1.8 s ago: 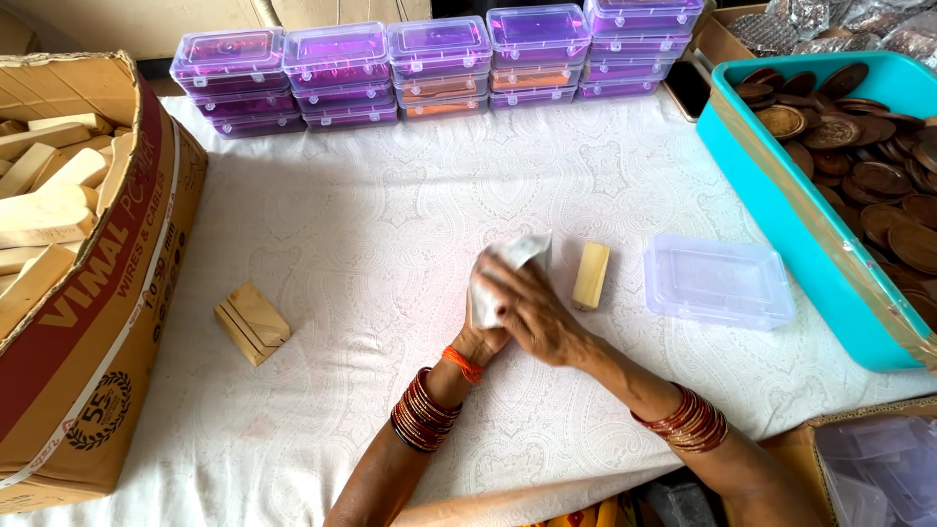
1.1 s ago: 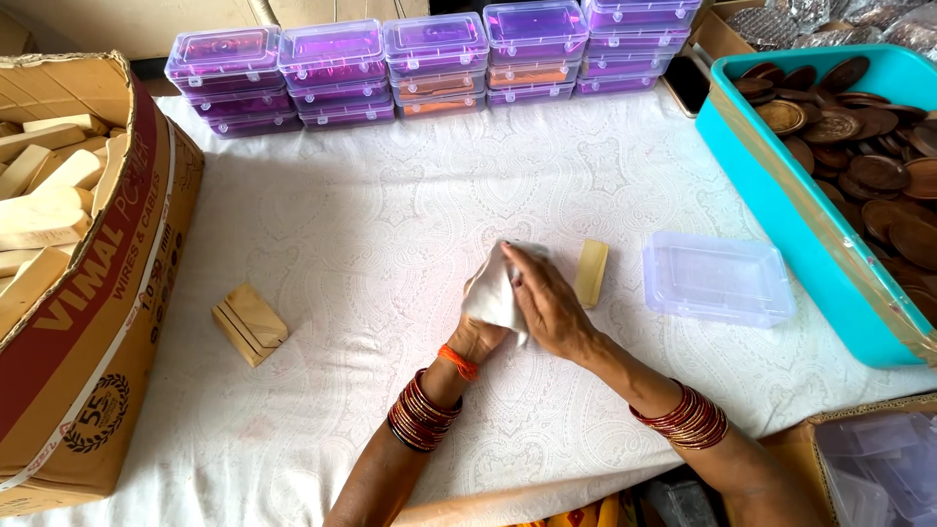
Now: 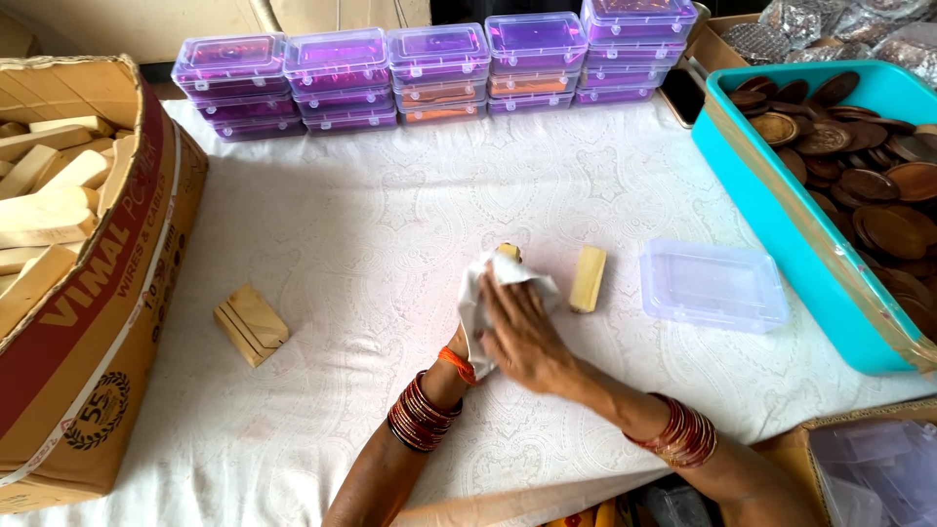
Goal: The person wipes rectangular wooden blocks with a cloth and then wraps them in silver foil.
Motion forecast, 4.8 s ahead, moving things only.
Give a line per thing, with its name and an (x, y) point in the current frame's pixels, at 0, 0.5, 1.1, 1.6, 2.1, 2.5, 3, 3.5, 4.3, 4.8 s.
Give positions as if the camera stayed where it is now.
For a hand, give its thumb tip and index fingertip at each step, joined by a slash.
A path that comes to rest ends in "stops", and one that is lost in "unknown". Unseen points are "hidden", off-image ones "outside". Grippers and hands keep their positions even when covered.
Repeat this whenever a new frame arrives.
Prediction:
white cloth: (490, 293) (513, 288) (494, 307) (492, 304) (487, 305) (532, 260) (537, 253) (538, 247) (554, 258) (552, 266)
rectangular wooden block: (508, 261) (509, 257) (504, 260) (498, 257) (499, 255) (509, 312) (506, 311) (517, 310) (508, 281) hidden
left hand: (495, 270)/(513, 249) (502, 263)/(523, 256) (492, 283)/(515, 260) (504, 296)/(515, 266) (491, 262)/(508, 247) (512, 270)/(527, 253) (510, 265)/(529, 253) (524, 277)/(542, 273) (504, 259)/(501, 250) (565, 302)/(538, 241)
right hand: (486, 322)/(495, 267) (496, 311)/(525, 255) (481, 346)/(494, 280) (474, 346)/(469, 292) (481, 342)/(476, 301) (517, 293)/(548, 240) (512, 291)/(532, 229) (522, 262)/(541, 216) (595, 233)/(570, 230) (571, 250)/(550, 225)

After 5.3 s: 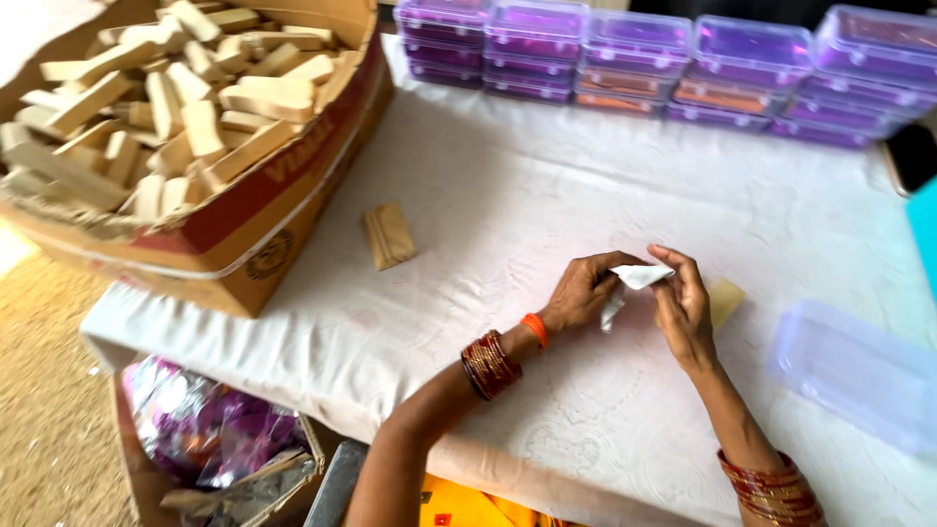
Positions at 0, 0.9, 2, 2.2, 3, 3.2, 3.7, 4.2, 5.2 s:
white cloth: (631, 283) (400, 205) (369, 182) (405, 190) stops
rectangular wooden block: (397, 233) (414, 230) (420, 179) (387, 170) (397, 191) (397, 191) (397, 191) (397, 191) hidden
left hand: (619, 277)/(644, 262) (429, 219)/(391, 200) (407, 196)/(413, 177) (384, 177)/(389, 143) (549, 314)/(567, 257) (593, 344)/(618, 291) (682, 370)/(727, 322) (612, 374)/(649, 326) (300, 416)/(305, 381)
right hand: (655, 279)/(655, 252) (634, 286)/(626, 271) (629, 287)/(618, 274) (625, 285)/(614, 273) (625, 296)/(614, 280) (664, 299)/(652, 278) outside outside (625, 391)/(623, 376)

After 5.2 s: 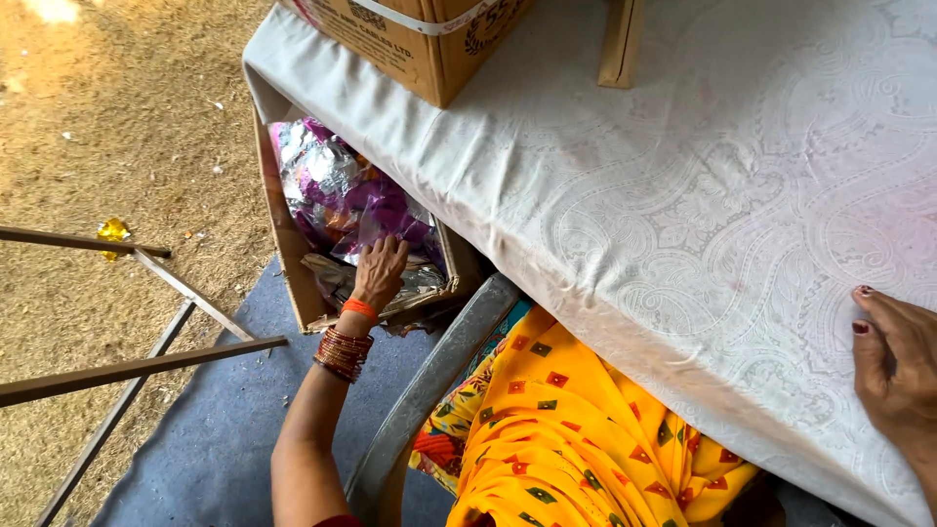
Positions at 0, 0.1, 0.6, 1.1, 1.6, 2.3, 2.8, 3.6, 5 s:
purple and silver foil sheet: hidden hidden hidden hidden hidden hidden (336, 297) (293, 295) (699, 180)
left hand: (398, 277)/(407, 242) (383, 286)/(389, 256) (341, 300)/(354, 286) (328, 308)/(338, 269) (337, 323)/(339, 310) (323, 318)/(341, 270) (328, 294)/(337, 287) (278, 250)/(275, 236) (704, 57)/(709, 31)
right hand: (861, 319)/(867, 302) (844, 312)/(849, 295) (784, 292)/(788, 277) (779, 280)/(780, 264) (775, 283)/(774, 266) (779, 282)/(774, 267) (776, 280)/(772, 266) (775, 286)/(776, 264) (786, 136)/(837, 89)

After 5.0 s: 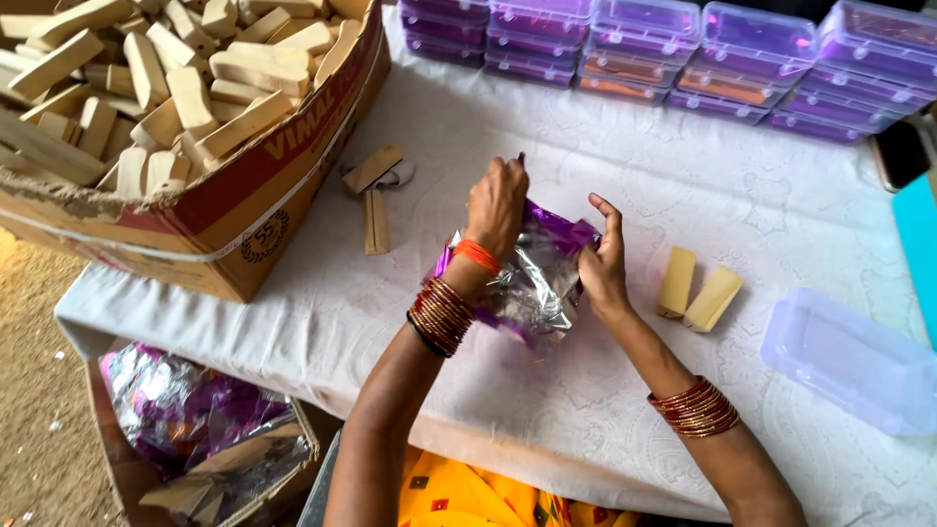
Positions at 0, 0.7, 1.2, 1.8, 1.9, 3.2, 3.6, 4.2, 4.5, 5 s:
slotted wooden block: (376, 221) (376, 221) (376, 221) (376, 221) (376, 221) (376, 221) (343, 213) (352, 181) (369, 197) (369, 209)
purple and silver foil sheet: (527, 271) (421, 323) (402, 336) (390, 352) (367, 367) (419, 303) (380, 263) (350, 255) (349, 254) (381, 248)
purple and silver foil sheet: hidden hidden (208, 492) outside outside (281, 333) (244, 295) (244, 295) (244, 295) (305, 311)
left hand: (507, 188)/(505, 171) (224, 454)/(227, 452) (235, 467)/(233, 456) (229, 393)/(248, 376) (302, 377)/(321, 368) (379, 233)/(339, 255) (371, 231)/(331, 229) (348, 205)/(325, 192) (364, 216)/(342, 208) (418, 213)/(395, 199)
right hand: (570, 233)/(592, 199) (531, 258)/(547, 210) (524, 244)/(541, 207) (535, 258)/(538, 231) (498, 285)/(517, 232) (503, 247)/(487, 239) (469, 220)/(452, 215) (423, 226)/(401, 209) (413, 223)/(396, 208) (485, 268)/(487, 230)

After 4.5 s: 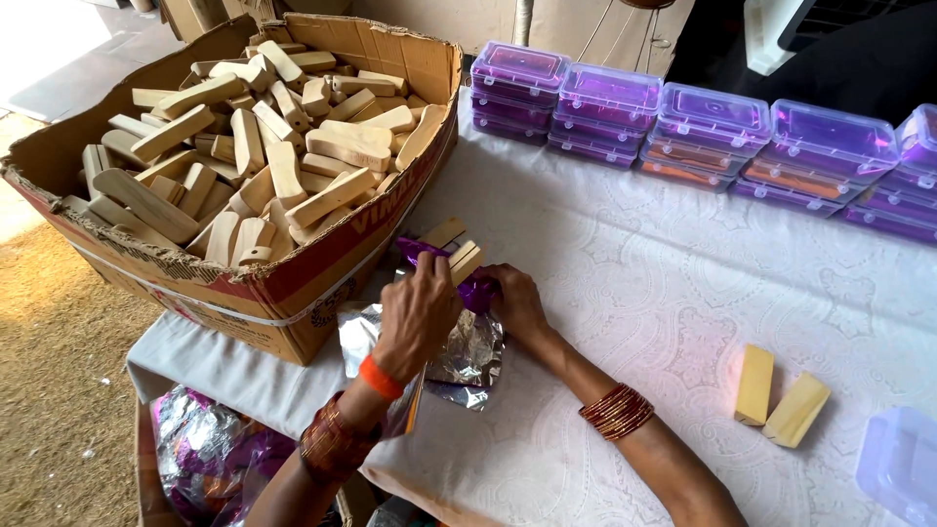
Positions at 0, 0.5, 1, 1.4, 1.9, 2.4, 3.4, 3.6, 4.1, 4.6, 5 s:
rectangular wooden block: (754, 384) (754, 384) (754, 384) (754, 384) (754, 384) (754, 384) (754, 384) (773, 351) (752, 356) (709, 377) (734, 372)
slotted wooden block: (461, 265) (463, 280) (466, 298) stops
purple and silver foil sheet: (464, 334) (537, 351) stops
purple and silver foil sheet: (378, 366) (435, 397) (708, 430) (699, 425) (678, 441) (683, 474) (699, 472) (703, 466) (686, 443) stops
left hand: (452, 281)/(432, 272) (517, 290)/(491, 272) (761, 353)/(732, 334) (708, 323)/(680, 320) (693, 349)/(668, 337) (682, 402)/(691, 358) (670, 395)/(689, 388) (681, 394)/(705, 373) (720, 413)/(724, 372) (718, 413)/(726, 365) (702, 422)/(708, 378)
right hand: (492, 289)/(477, 273) (568, 344)/(571, 305) (685, 406)/(688, 361) (692, 417)/(710, 362) (684, 394)/(710, 350) (728, 380)/(737, 349) (713, 396)/(738, 354) (744, 377)/(773, 348) (752, 385)/(772, 342) (719, 388)/(722, 355) (744, 375)/(748, 354)

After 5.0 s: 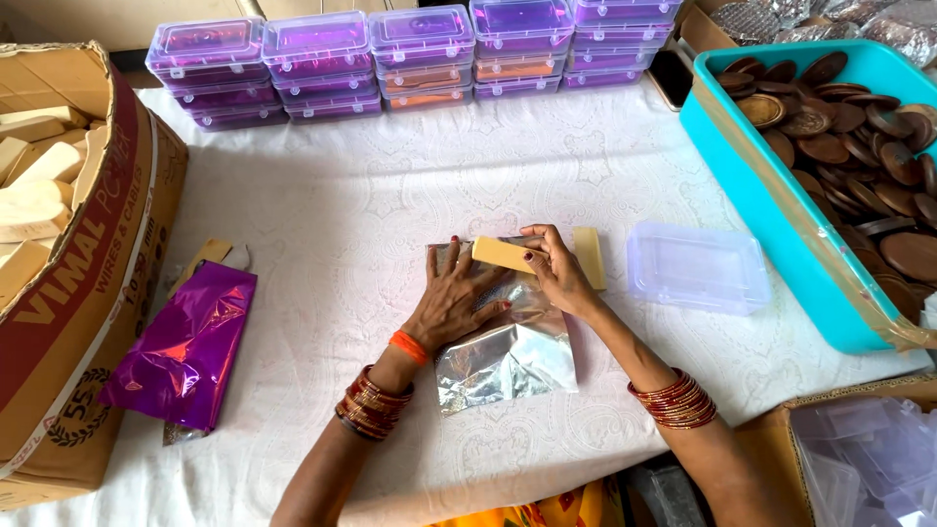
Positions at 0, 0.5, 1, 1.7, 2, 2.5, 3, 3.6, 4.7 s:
rectangular wooden block: (505, 255) (491, 265) (487, 261) (483, 272) (483, 272) (483, 272) (483, 272) (483, 272) (485, 286)
rectangular wooden block: (589, 256) (589, 256) (589, 256) (577, 243) (558, 229) (540, 252) (519, 259) (480, 263) (482, 270)
left hand: (511, 307)/(506, 268) (485, 308)/(463, 252) (487, 310)/(463, 249) (486, 311)/(465, 251) (485, 312)/(464, 252) (484, 313)/(466, 254) (485, 316)/(464, 255) (484, 323)/(444, 239) (461, 295)/(455, 247)
right hand: (524, 252)/(524, 233) (511, 260)/(513, 245) (509, 282)/(499, 251) (562, 262)/(603, 204) (558, 240)/(588, 194) (561, 235)/(532, 234) (517, 278)/(510, 243) (496, 284)/(482, 241) (520, 290)/(505, 247)

